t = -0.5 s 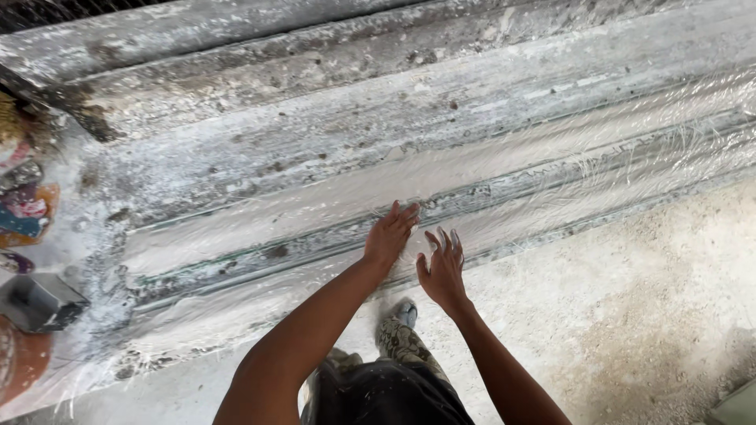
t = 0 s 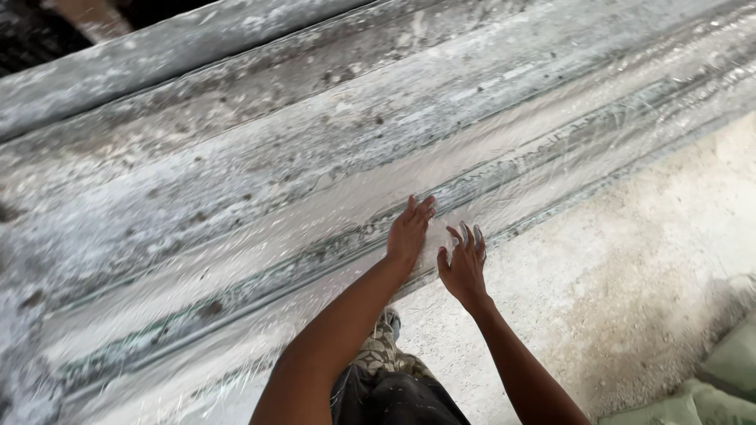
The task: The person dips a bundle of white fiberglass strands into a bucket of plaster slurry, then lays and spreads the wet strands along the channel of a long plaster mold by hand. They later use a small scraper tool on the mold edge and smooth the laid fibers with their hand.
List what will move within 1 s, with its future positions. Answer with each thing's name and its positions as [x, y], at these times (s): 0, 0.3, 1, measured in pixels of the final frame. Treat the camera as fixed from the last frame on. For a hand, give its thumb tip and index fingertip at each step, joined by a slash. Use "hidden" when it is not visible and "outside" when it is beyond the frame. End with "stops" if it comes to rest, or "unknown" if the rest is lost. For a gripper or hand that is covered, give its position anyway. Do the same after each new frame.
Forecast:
left hand: [413, 233]/[435, 209] [454, 221]/[477, 192] [548, 167]/[568, 146]
right hand: [438, 243]/[448, 225] [482, 227]/[494, 206] [591, 176]/[603, 155]

